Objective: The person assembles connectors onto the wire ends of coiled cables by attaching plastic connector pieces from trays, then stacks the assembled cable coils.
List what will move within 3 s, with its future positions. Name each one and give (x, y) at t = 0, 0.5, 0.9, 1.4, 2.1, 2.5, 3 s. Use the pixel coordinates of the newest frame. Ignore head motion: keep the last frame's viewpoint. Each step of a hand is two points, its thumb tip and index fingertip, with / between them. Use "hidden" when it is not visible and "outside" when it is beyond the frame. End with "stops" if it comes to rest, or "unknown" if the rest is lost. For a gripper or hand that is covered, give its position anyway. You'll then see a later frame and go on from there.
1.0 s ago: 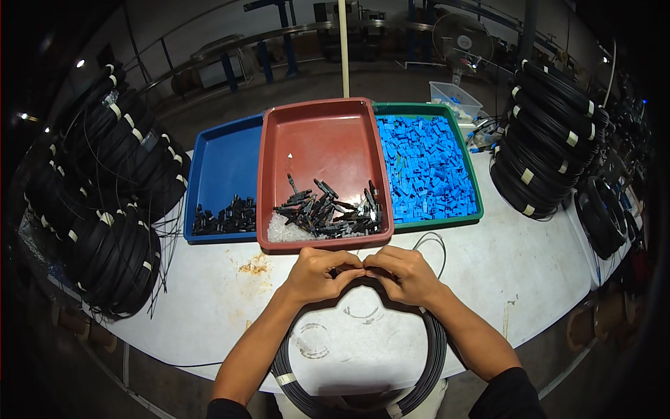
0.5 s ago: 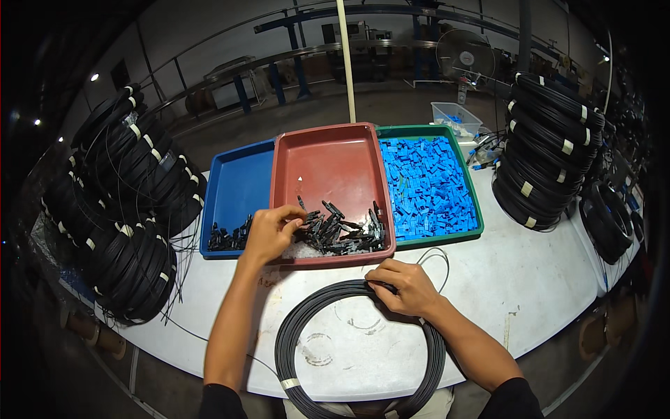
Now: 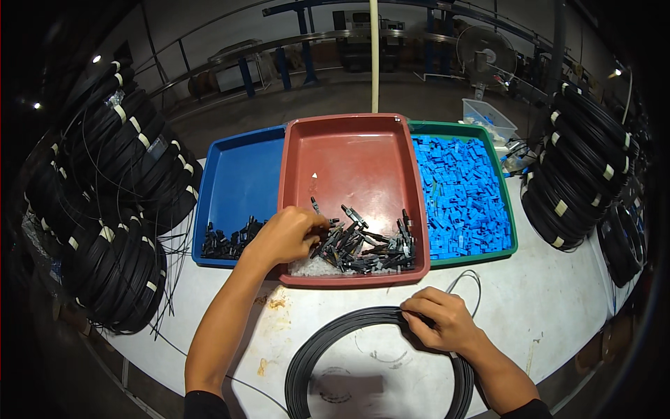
black plastic connector: hidden (326, 234) (377, 284) (382, 304) (387, 309) (388, 308) (382, 307)
coiled black cable: (379, 375) (380, 378) (384, 385) (387, 389) stops
left hand: (313, 238)/(326, 223) (342, 239)/(337, 231) (381, 290)/(372, 278) (386, 309)/(381, 299) (386, 306)/(394, 288) (384, 308)/(392, 296) (386, 314)/(386, 275)

